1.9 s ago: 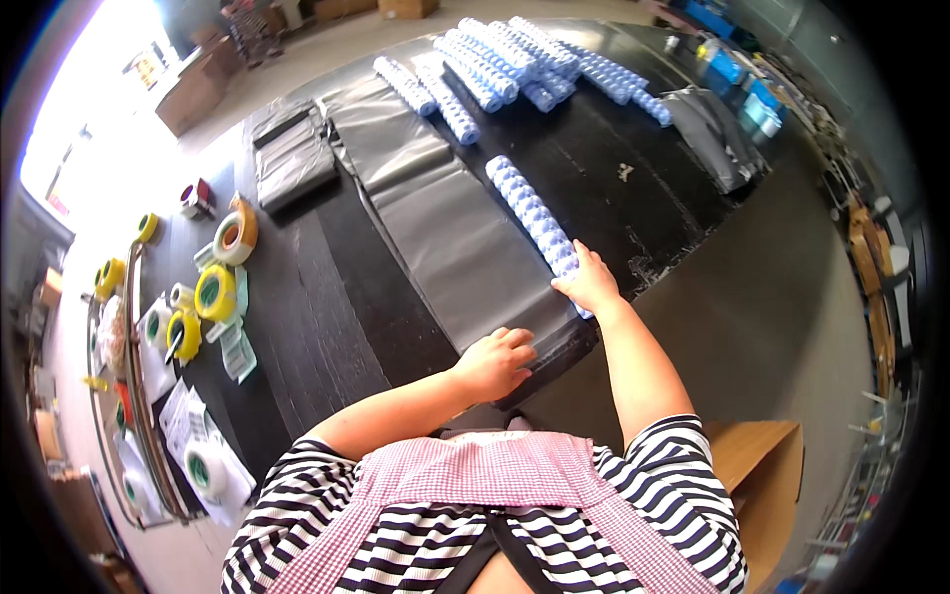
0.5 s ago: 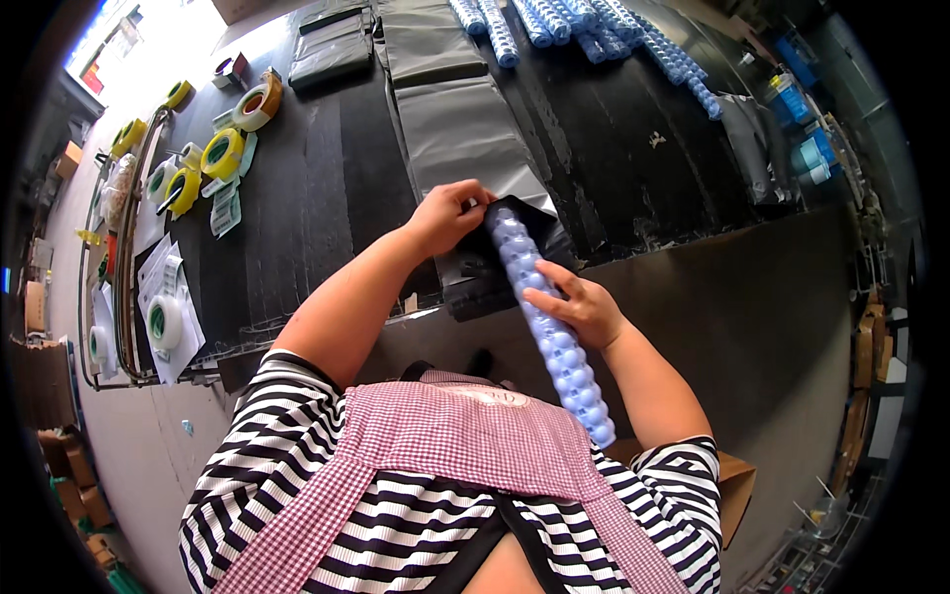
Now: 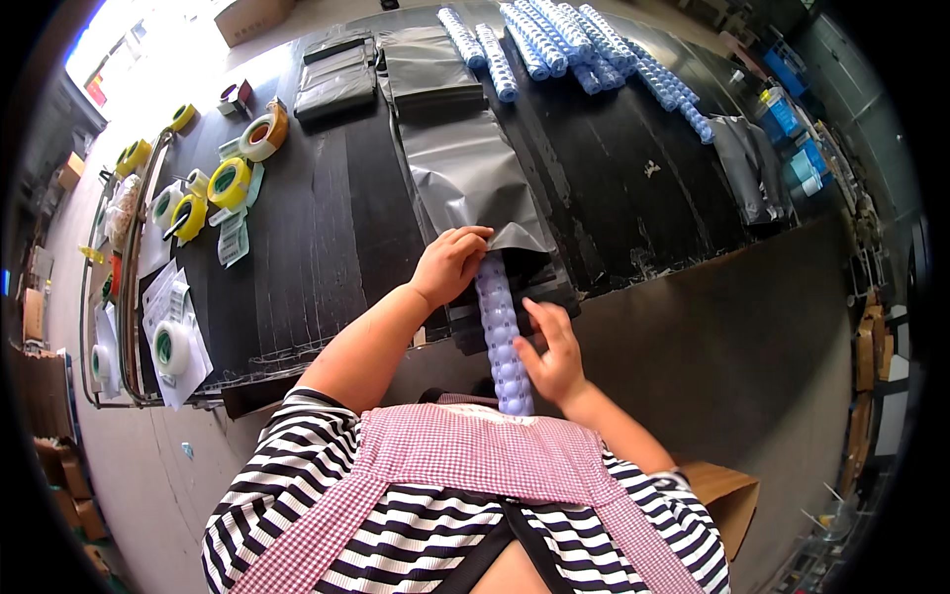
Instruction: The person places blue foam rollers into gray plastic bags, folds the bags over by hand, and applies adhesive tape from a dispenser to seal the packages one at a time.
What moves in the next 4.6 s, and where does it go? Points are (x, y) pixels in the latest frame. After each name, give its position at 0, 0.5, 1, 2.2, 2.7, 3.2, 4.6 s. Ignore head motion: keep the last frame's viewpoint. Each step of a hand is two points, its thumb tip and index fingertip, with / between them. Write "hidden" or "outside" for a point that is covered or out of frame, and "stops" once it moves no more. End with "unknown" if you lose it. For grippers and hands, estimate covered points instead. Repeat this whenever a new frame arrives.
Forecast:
blue foam roller: (500, 319) (506, 272) hidden hidden hidden hidden hidden
gray plastic bag: (463, 163) (462, 155) (462, 159) (432, 155) (452, 142) (458, 114) (464, 205)
left hand: (477, 256)/(483, 251) (490, 250)/(495, 246) (480, 268)/(477, 246) (401, 106)/(393, 117) (414, 66)/(411, 74) (434, 130)/(453, 108) (410, 121)/(394, 121)
right hand: (514, 350)/(521, 311) (500, 313)/(533, 246) (505, 259)/(553, 215) (442, 203)/(446, 157) (436, 154)/(442, 133) (451, 148)/(457, 126) (485, 104)/(483, 116)

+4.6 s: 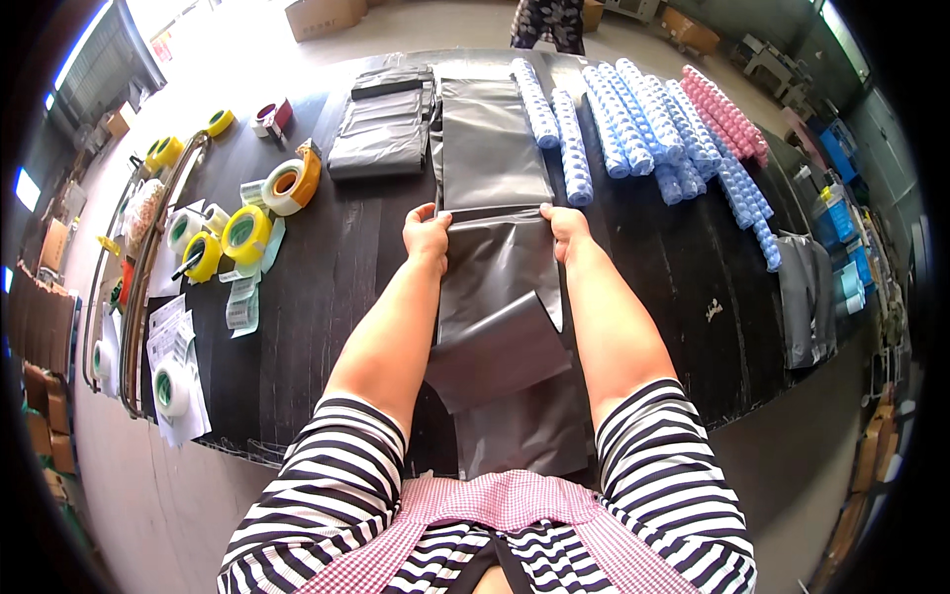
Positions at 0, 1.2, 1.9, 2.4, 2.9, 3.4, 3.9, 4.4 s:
gray plastic bag: (502, 319) (522, 385) (528, 382) (533, 375) (517, 369) (521, 379) (521, 375) (519, 366)
left hand: (458, 209)/(440, 202) (456, 405)/(465, 370) (551, 486)/(556, 478) (572, 478)/(571, 472) (347, 560)/(346, 555) (461, 479)/(472, 478) (471, 487)/(478, 485) (471, 448)/(452, 433)
right hand: (547, 200)/(542, 212) (582, 433)/(590, 432) (587, 456)/(580, 464) (579, 449)/(576, 467) (583, 450)/(578, 465) (591, 449)/(587, 443) (583, 469)/(585, 472) (570, 435)/(578, 446)

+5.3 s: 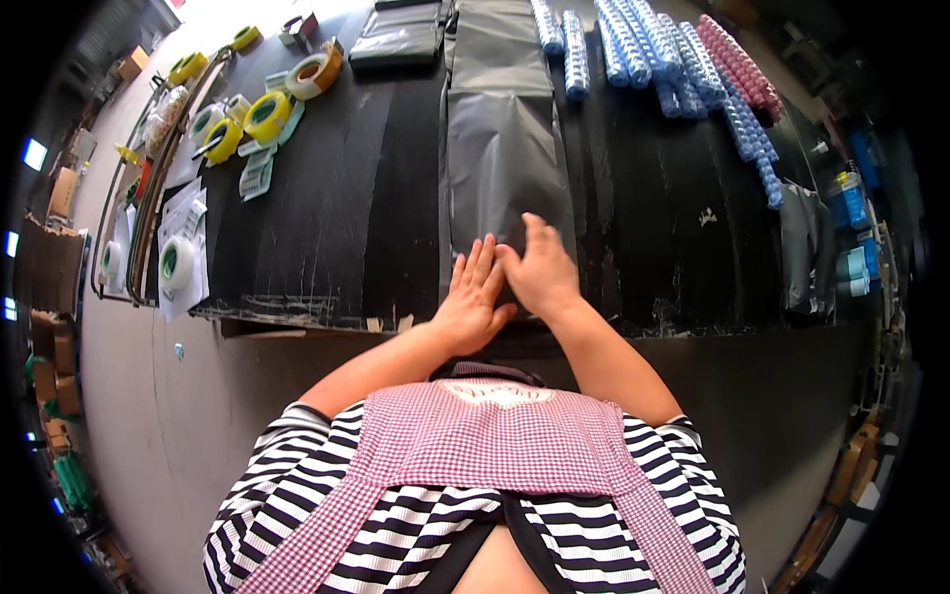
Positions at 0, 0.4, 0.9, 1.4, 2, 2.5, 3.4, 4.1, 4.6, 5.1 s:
gray plastic bag: (508, 186) (502, 198) (804, 241) (791, 247) stops
blue foam roller: (762, 163) (762, 163) (762, 163) (762, 163) (762, 181) (772, 234) (748, 264) (583, 333) (534, 395) (538, 369)
gray plastic bag: hidden hidden (495, 157) (495, 157) (495, 157) (495, 157) (495, 157) (497, 178) (504, 177) (503, 161)
left hand: (505, 310)/(499, 254) (441, 278)/(444, 255) (472, 313)/(481, 295) (465, 327)/(476, 307) (467, 332)/(479, 309) (461, 321)/(474, 300) (482, 327)/(495, 303) (483, 326)/(483, 309) (487, 291)/(489, 289) (504, 288)/(513, 280)
right hand: (503, 251)/(532, 223) (512, 239)/(527, 217) (788, 280)/(808, 263) (775, 218)/(783, 201) (756, 212)/(753, 210) (743, 294)/(733, 273) (699, 338)/(695, 306) (598, 451)/(608, 399) (558, 475)/(569, 443) (556, 451)/(564, 414)

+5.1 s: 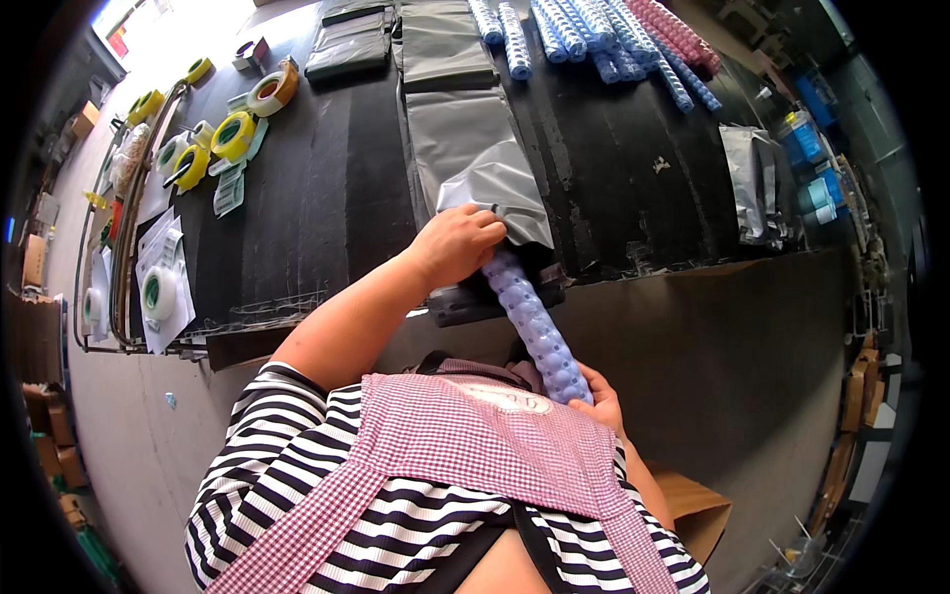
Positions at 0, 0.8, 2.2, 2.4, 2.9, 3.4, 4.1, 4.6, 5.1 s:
blue foam roller: (531, 319) (502, 279) hidden hidden hidden hidden hidden hidden hidden
gray plastic bag: (463, 141) (472, 141) (449, 153) (451, 157) (480, 199) (480, 206) (477, 197) (467, 201) (466, 202)
left hand: (484, 250)/(491, 240) (490, 273)/(496, 267) (429, 52)/(419, 67) (435, 30)/(430, 33) (418, 179)/(430, 169) (455, 229)/(450, 206) (450, 219)/(433, 166) (437, 97)/(431, 78) (409, 85)/(389, 80)
right hand: (566, 403)/(566, 367) (500, 288)/(535, 231) (444, 157)/(451, 114) (440, 151)/(450, 97) (534, 112)/(529, 114) (543, 231)/(548, 215) (518, 170)/(528, 158) (514, 188)/(517, 164) (514, 189)/(532, 160)

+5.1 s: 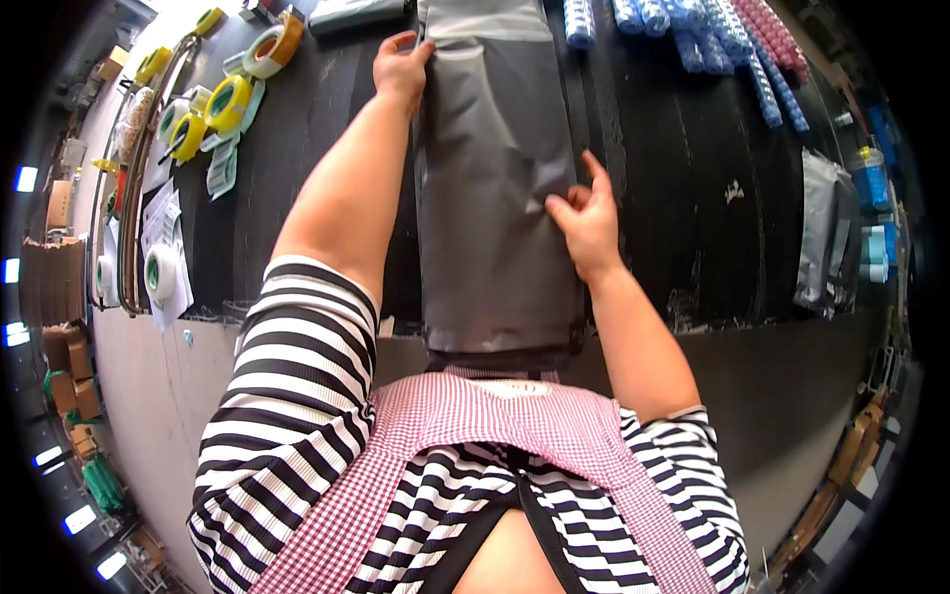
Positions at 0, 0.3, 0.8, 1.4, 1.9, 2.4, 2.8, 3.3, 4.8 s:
gray plastic bag: (497, 186) (500, 200) (499, 215) (505, 211) (510, 204) (501, 198) (501, 207) (497, 210) (487, 195)
left hand: (434, 46)/(411, 37) (444, 174)/(410, 128) (539, 365)/(543, 352) (554, 361)/(560, 352) (371, 403)/(365, 402) (412, 311)/(438, 306) (437, 334)/(451, 327) (434, 340)/(444, 335) (453, 305)/(459, 284)
right hand: (549, 202)/(579, 162) (563, 221)/(599, 185) (576, 334)/(569, 347) (572, 331)/(568, 351) (572, 334)/(567, 351) (587, 329)/(591, 307) (586, 329)/(587, 311) (565, 343)/(563, 344) (477, 295)/(510, 252)

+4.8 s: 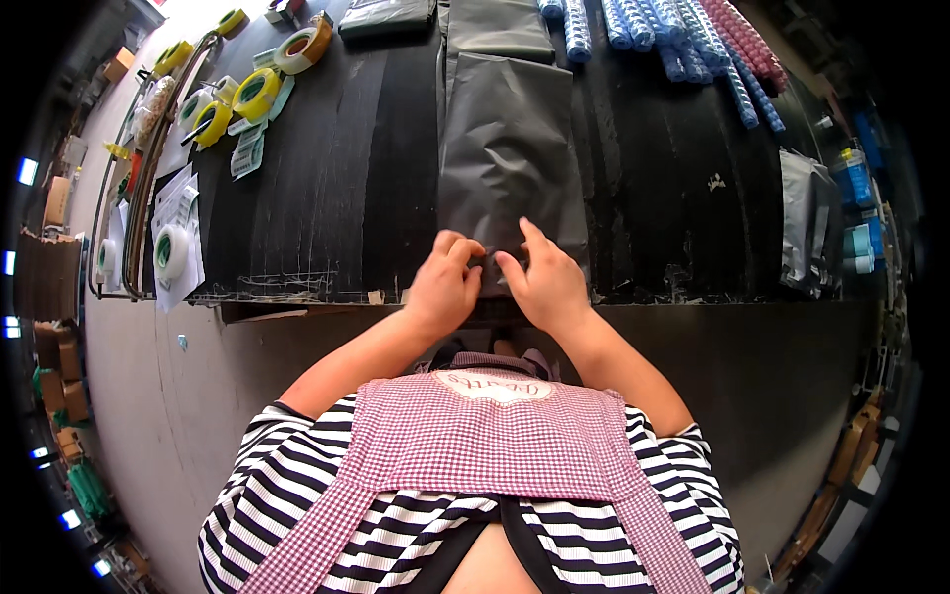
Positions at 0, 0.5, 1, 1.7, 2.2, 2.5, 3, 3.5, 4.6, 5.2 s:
gray plastic bag: (509, 171) (538, 161) (817, 209) (792, 220) stops
blue foam roller: (576, 24) (576, 24) (576, 24) (572, 9) (638, 121) (639, 155) (658, 181) (646, 235) (551, 336) (528, 310)
gray plastic bag: hidden (483, 128) (483, 128) (483, 128) (483, 128) (483, 128) (483, 128) (511, 132) (514, 125) (508, 145)
left hand: (474, 274)/(480, 253) (414, 261)/(411, 226) (489, 287)/(502, 258) (509, 295)/(512, 267) (509, 296)/(515, 262) (496, 292)/(510, 256) (486, 277)/(514, 246) (494, 289)/(502, 275) (526, 253)/(529, 252) (514, 277)/(516, 271)
right hand: (499, 259)/(525, 226) (559, 231)/(546, 205) (790, 267)/(813, 238) (535, 48)/(576, 28) (661, 151)/(620, 143) (654, 184)/(620, 183) (673, 217)/(635, 207) (664, 305)/(619, 281) (549, 372)/(567, 324) (525, 361)/(546, 312)

